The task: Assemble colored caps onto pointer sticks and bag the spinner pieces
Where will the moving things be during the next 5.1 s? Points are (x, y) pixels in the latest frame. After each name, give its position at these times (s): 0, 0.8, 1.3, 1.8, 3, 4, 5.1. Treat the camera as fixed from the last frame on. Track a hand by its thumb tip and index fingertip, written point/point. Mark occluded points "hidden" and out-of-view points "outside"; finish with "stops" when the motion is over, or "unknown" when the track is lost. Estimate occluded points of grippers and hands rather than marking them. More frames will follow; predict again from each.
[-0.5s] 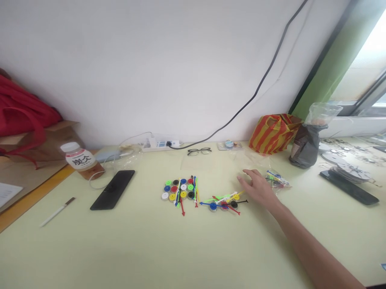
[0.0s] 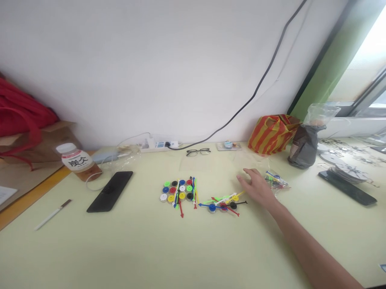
clear plastic bag: (246, 167) (210, 185) (199, 162) (200, 170) (199, 157) (192, 165) (197, 167)
right hand: (240, 177)/(242, 171) (216, 162)/(211, 158) (208, 170)/(203, 152) (213, 175)/(206, 166) (212, 150)/(217, 147) (225, 185)/(198, 165) (215, 170)/(215, 172)

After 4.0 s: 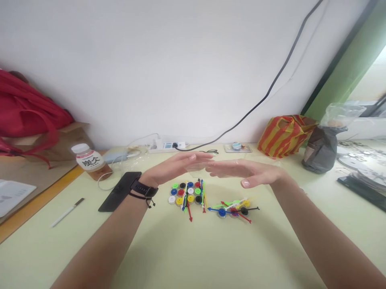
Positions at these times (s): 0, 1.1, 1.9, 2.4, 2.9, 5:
clear plastic bag: (204, 168) (206, 169) (197, 172) (193, 177) (191, 182) (192, 182)
green arrow spinner: (235, 204) (235, 204) (230, 177) (227, 162) (223, 159) (189, 184)
left hand: (202, 157)/(215, 158) (194, 178)/(198, 160) (194, 168)/(202, 164) (195, 181)/(205, 167) (198, 174)/(213, 172) (199, 171)/(212, 171)
right hand: (240, 190)/(210, 168) (225, 172)/(225, 175) (226, 201)/(217, 203) (231, 162)/(231, 162) (233, 156)/(228, 154) (231, 218)/(232, 212)

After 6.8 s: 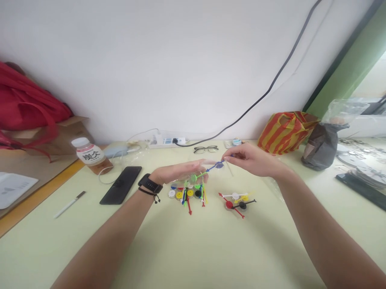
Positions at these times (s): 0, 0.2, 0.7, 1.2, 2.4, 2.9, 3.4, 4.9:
clear plastic bag: (193, 177) (194, 177) (198, 177) (197, 174) (204, 168) (207, 168) (209, 170) (215, 158)
blue arrow spinner: (219, 165) (216, 166) (210, 172) (203, 174) (197, 175) (196, 176) (199, 177) (215, 163)
green arrow spinner: (193, 177) (195, 178) (198, 181) (197, 178) (191, 173) (191, 175) (192, 176) (220, 160)
white arrow spinner: (235, 196) (235, 196) (235, 196) (235, 196) hidden (238, 148) (234, 145) hidden
left hand: (202, 164)/(218, 163) (204, 161)/(219, 165) (207, 158)/(223, 171) (202, 154)/(220, 164) (200, 166)/(204, 167) (203, 170)/(206, 170) (204, 170)/(207, 171) (211, 168)/(214, 156)
right hand: (225, 160)/(226, 167) (222, 159)/(221, 162) (217, 165)/(221, 163) (223, 158)/(219, 165) (235, 199)/(226, 197) (243, 143)/(243, 145) (239, 145)/(239, 146) (231, 153)/(230, 156)

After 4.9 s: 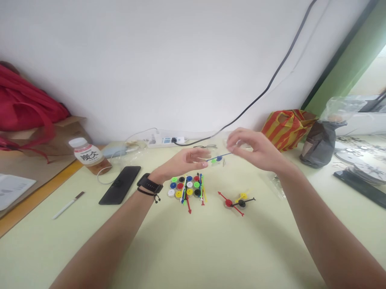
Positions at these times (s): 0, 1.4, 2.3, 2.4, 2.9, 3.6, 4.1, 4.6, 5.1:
clear plastic bag: (214, 157) (205, 163) (211, 189) (212, 188) (210, 179) (208, 177) (208, 174) (208, 171) (217, 168)
blue arrow spinner: (213, 161) (201, 163) (208, 187) (208, 187) (209, 184) hidden hidden hidden (215, 175)
green arrow spinner: (219, 159) hidden (212, 192) (212, 191) (213, 184) (208, 181) (213, 179) (217, 176) (222, 173)
white arrow spinner: hidden (208, 164) (212, 172) (211, 181) hidden hidden hidden hidden hidden
red arrow spinner: (229, 202) (232, 203) (237, 143) (235, 145) (227, 150) (225, 151) (215, 157) (210, 169) (215, 171)
left hand: (210, 167)/(213, 155) (215, 172)/(215, 163) (228, 178)/(223, 172) (227, 171)/(222, 170) (219, 155)/(224, 160) (213, 162)/(221, 161) (211, 158)/(224, 149) (211, 156)/(221, 151) (206, 142)/(205, 123)
right hand: (229, 151)/(229, 154) (227, 204)/(219, 202) (245, 132)/(246, 129) (242, 132)/(244, 130) (234, 139)/(233, 140) (232, 140)/(231, 140) (223, 151)/(221, 156) (216, 159)/(215, 164) (226, 155)/(223, 159)

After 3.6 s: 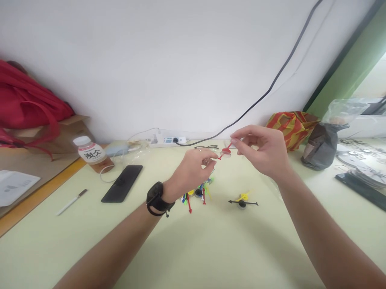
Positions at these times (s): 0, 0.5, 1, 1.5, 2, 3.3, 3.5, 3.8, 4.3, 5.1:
clear plastic bag: (209, 177) (209, 174) (209, 171) (218, 168) (213, 164) (205, 159) (206, 161) (206, 165) (212, 171) (212, 167)
blue arrow spinner: hidden hidden hidden (216, 174) (214, 169) (202, 163) (203, 164) (204, 168) hidden hidden
green arrow spinner: (209, 181) (213, 178) (218, 176) (223, 173) (217, 172) hidden hidden hidden hidden hidden
red arrow spinner: (226, 151) (217, 157) (211, 169) (216, 170) (212, 164) (203, 158) (204, 159) (206, 163) (213, 167) (218, 165)
black arrow spinner: (242, 204) (242, 204) (242, 204) (242, 204) (242, 204) (243, 203) (245, 199) (243, 181) (245, 134) (220, 160)
yellow arrow spinner: (245, 197) (245, 197) (245, 197) (245, 197) (245, 197) (252, 200) (253, 200) (244, 191) (235, 136) (214, 161)
left hand: (214, 162)/(222, 161) (212, 158)/(226, 149) (212, 156)/(223, 151) (208, 142)/(207, 124) (215, 160)/(210, 138) (214, 169)/(210, 160) (215, 171)/(210, 160) (217, 174)/(212, 165) (222, 178)/(218, 167) (220, 173)/(214, 170)
right hand: (233, 140)/(233, 140) (224, 151)/(223, 156) (217, 159)/(216, 164) (227, 155)/(224, 159) (226, 151)/(223, 155) (239, 206)/(234, 199) (242, 198)/(237, 197) (240, 178)/(238, 177) (250, 126)/(250, 126) (223, 153)/(223, 155)

